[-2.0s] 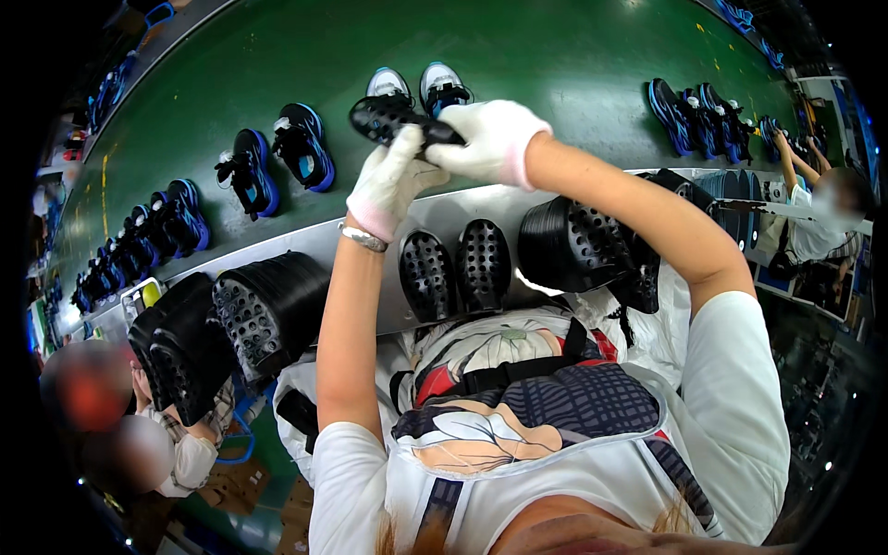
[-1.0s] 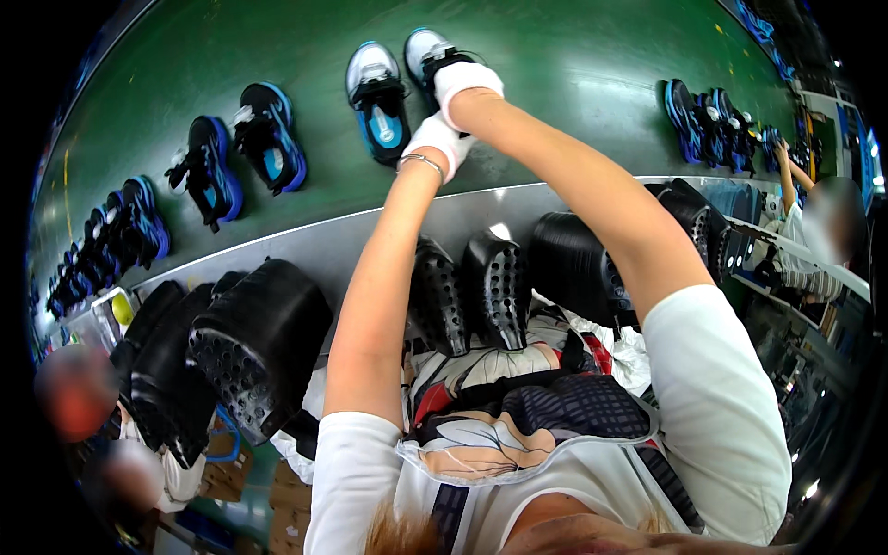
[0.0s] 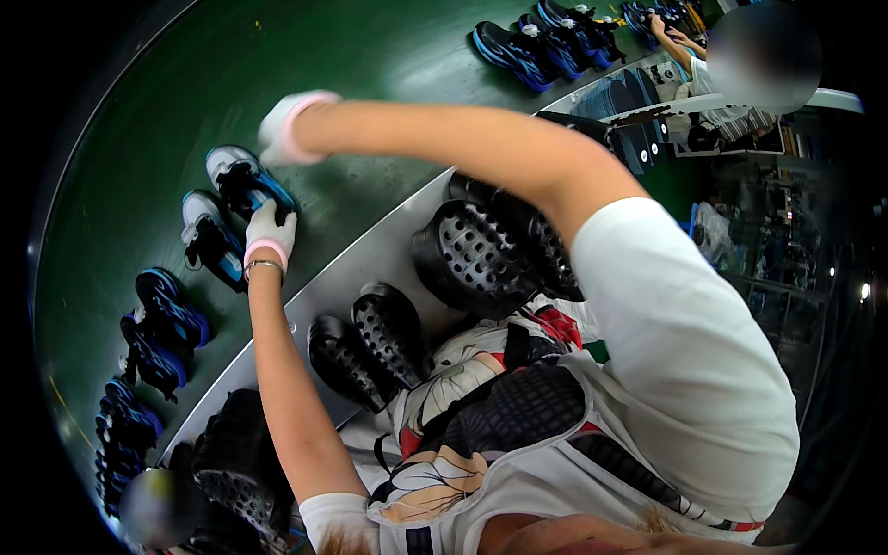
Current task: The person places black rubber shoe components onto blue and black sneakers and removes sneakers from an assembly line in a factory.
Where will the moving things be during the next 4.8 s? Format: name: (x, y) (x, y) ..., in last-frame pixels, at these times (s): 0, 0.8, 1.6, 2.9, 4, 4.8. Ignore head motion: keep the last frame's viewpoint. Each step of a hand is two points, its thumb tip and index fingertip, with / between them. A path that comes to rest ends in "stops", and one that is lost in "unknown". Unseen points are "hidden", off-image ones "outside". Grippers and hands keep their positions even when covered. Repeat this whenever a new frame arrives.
black and blue sneaker with white toe: (248, 185) (236, 215) (242, 199) (189, 285) stops
black and blue sneaker: (511, 55) (498, 62) (327, 114) (262, 193) stops
black and blue sneaker: (554, 49) (532, 47) (393, 106) (288, 190) stops
black perforated shoe insert: (346, 362) (346, 362) (346, 362) (320, 358) (327, 367) (360, 430)
left hand: (291, 212)/(273, 204) (276, 241)/(253, 231) (285, 224)/(263, 214) (353, 375)/(347, 361) (364, 368)/(348, 351) (372, 478)/(318, 396)
right hand: (275, 160)/(289, 147) (529, 64)/(543, 54) (344, 97)/(373, 91) (441, 337)/(426, 328) (417, 333)/(403, 323) (400, 407)/(361, 409)

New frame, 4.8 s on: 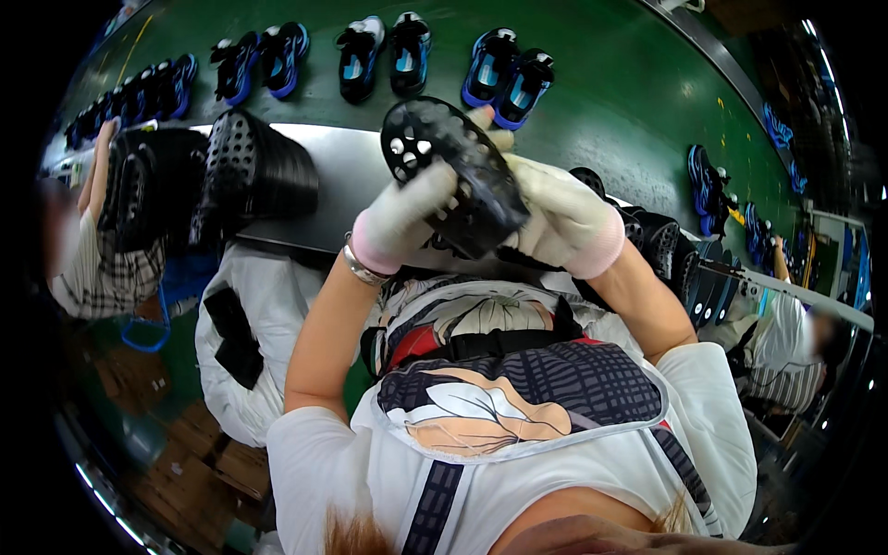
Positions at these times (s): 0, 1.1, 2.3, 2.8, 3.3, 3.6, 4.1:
black and blue sneaker: (490, 68) (485, 53) (464, 66) (470, 82) (462, 62) stops
black perforated shoe insert: (451, 173) (499, 69) hidden hidden hidden hidden hidden
black perforated shoe insert: (474, 220) (474, 220) (474, 220) (474, 220) (484, 201) (484, 191) (450, 123)
left hand: (448, 167)/(481, 112) (491, 106)/(488, 101) (482, 112)/(474, 109) (476, 107)/(476, 74) (436, 140)/(428, 112) (442, 123)/(449, 120) (450, 102)/(461, 92)
right hand: (523, 169)/(475, 162) (518, 81)/(540, 87) (465, 55)/(479, 60) (515, 198)/(526, 186) (475, 254)/(487, 232) (509, 252)/(525, 219) (490, 153)/(507, 132)

